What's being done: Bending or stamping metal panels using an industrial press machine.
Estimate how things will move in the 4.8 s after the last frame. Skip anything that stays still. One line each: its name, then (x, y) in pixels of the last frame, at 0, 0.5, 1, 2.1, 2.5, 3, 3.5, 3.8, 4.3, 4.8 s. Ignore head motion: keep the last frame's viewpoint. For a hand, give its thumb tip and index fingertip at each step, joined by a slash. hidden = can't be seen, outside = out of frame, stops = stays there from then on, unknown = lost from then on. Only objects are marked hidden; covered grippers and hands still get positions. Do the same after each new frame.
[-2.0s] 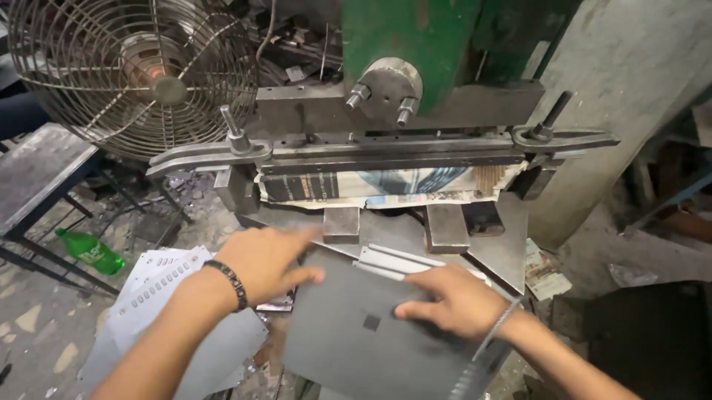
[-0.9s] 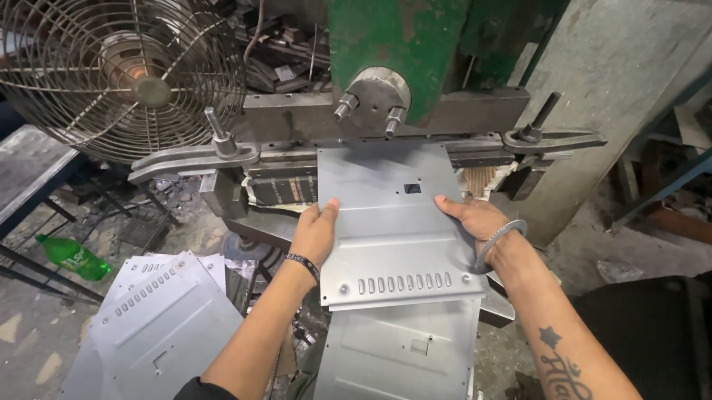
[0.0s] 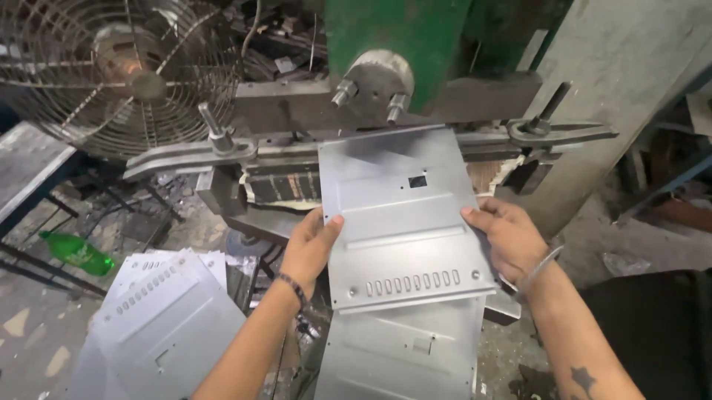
grey vented metal panel: (403, 217) (406, 330) (398, 330) (408, 358) stops
grey vented metal panel: (167, 333) (173, 327) (109, 362) (401, 222) (401, 221) (387, 252) (403, 259) (401, 245) (403, 224) (403, 218)
left hand: (340, 219)/(344, 210) (233, 272)/(187, 262) outside/(91, 384) (340, 210)/(343, 212) (331, 205)/(334, 202) (327, 313)/(326, 288) (314, 223)/(245, 186) (326, 232)/(336, 230) (340, 203)/(350, 211) (340, 196)/(348, 201)
right hand: (467, 211)/(461, 210) (511, 307)/(530, 293) (479, 304)/(487, 288) (454, 208)/(447, 215) (442, 203)/(433, 207) (406, 262)/(423, 183) (444, 247)/(433, 242) (455, 231)/(438, 238) (447, 207)/(439, 217) (447, 197)/(441, 208)

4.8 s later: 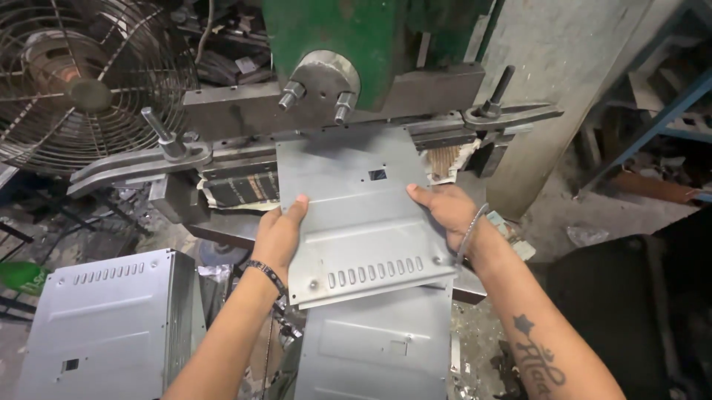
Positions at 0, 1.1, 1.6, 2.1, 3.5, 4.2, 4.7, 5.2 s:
grey vented metal panel: (362, 213) (367, 212) (363, 294) (376, 334) (373, 315) (375, 304) (360, 345) (360, 345)
grey vented metal panel: (98, 331) (98, 331) (98, 331) (98, 331) outside (78, 368) (174, 284) (192, 239)
left hand: (303, 198)/(313, 202) (309, 203)/(314, 199) (299, 286)/(283, 264) (339, 309)/(301, 289) outside outside outside/(103, 362) (305, 255)/(316, 238)
right hand: (410, 189)/(406, 201) (421, 187)/(416, 191) (426, 297)/(467, 273) (428, 330)/(443, 317) (442, 291)/(472, 281) (444, 274)/(466, 263) (356, 283)/(329, 287) (414, 203)/(407, 218)

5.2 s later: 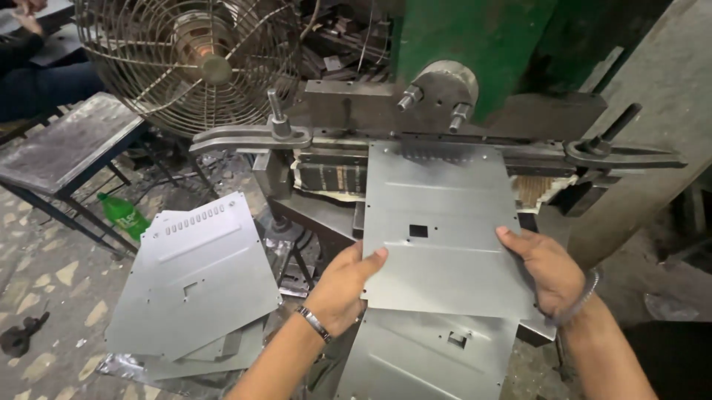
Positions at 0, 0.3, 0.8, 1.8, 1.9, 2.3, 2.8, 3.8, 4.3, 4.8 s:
grey vented metal panel: (443, 228) (444, 228) (443, 229) (438, 248) (438, 279) (419, 313) (446, 220) (443, 227) (425, 343) (438, 335)
grey vented metal panel: (198, 278) (198, 278) (198, 278) (198, 278) (198, 278) (198, 278) (198, 278) (198, 278) (204, 277) (290, 260)
left hand: (388, 254)/(398, 240) (384, 241)/(395, 235) (381, 240)/(392, 237) (398, 310)/(401, 280) (386, 333)/(395, 296) (358, 249)/(315, 199) (383, 208)/(383, 203) (374, 227)/(373, 220) (237, 261)/(204, 251) unknown
right hand: (501, 227)/(487, 241) (502, 227)/(487, 236) (502, 228)/(486, 236) (477, 232)/(502, 193) (444, 257)/(459, 199) (436, 305)/(446, 312) (505, 201)/(493, 206) (508, 217)/(496, 221) (556, 291)/(549, 285) (500, 283)/(487, 284)

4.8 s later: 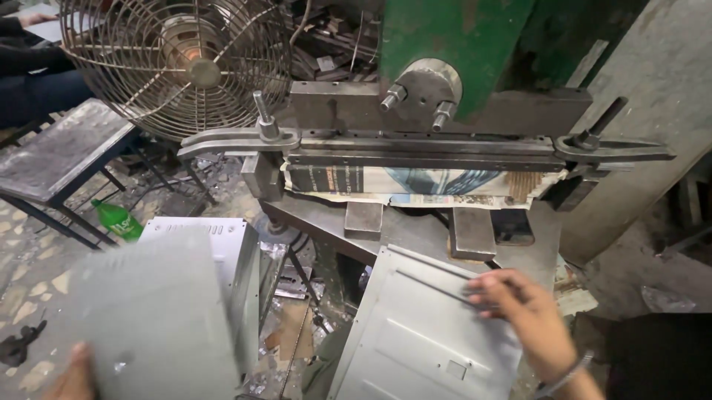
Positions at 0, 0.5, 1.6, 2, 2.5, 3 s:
grey vented metal panel: (434, 333) (439, 369) stops
grey vented metal panel: (291, 261) (436, 227) (436, 231) (425, 307) (441, 229) (442, 223)
right hand: (494, 279)/(481, 280) (497, 227)/(481, 233) (491, 219)/(492, 214) (422, 291)/(419, 255) (495, 196)/(489, 199) (491, 188)/(483, 191)

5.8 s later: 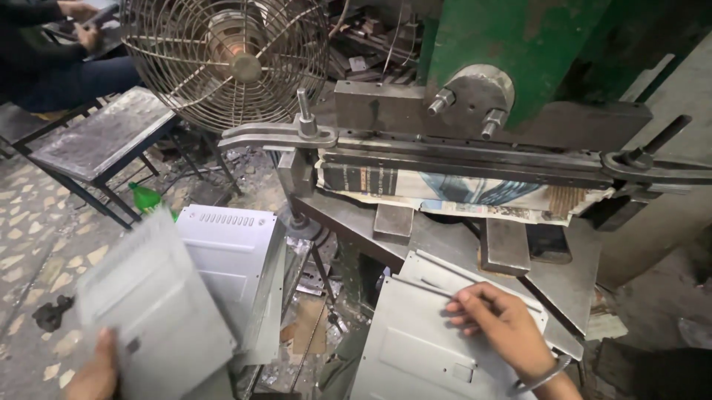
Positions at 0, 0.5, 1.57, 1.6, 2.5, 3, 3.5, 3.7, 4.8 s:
grey vented metal panel: (445, 344) (471, 377) (471, 377) (471, 377) (471, 377) (471, 377) (471, 377) (471, 377) hidden
grey vented metal panel: hidden (414, 264) (473, 241) (474, 241) (472, 230) (474, 236) (456, 302) (451, 357) (451, 346)
right hand: (467, 297)/(454, 303) (482, 271)/(469, 267) (536, 247)/(535, 245) (531, 245)/(542, 233) (520, 210)/(520, 219) (518, 211)/(519, 217) (520, 303)/(533, 299) (528, 381)/(572, 382) (512, 328)/(510, 339)

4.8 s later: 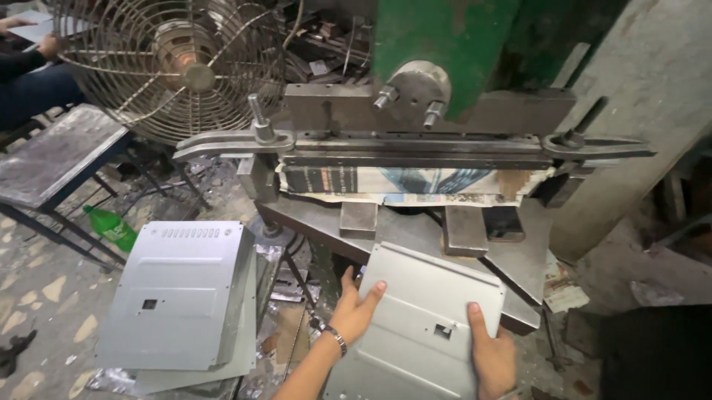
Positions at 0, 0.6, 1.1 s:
left hand: (382, 283)/(349, 267) (384, 280)/(364, 267) (392, 270)/(365, 253)
right hand: (475, 305)/(476, 317) (467, 304)/(494, 316) (467, 300)/(509, 292)

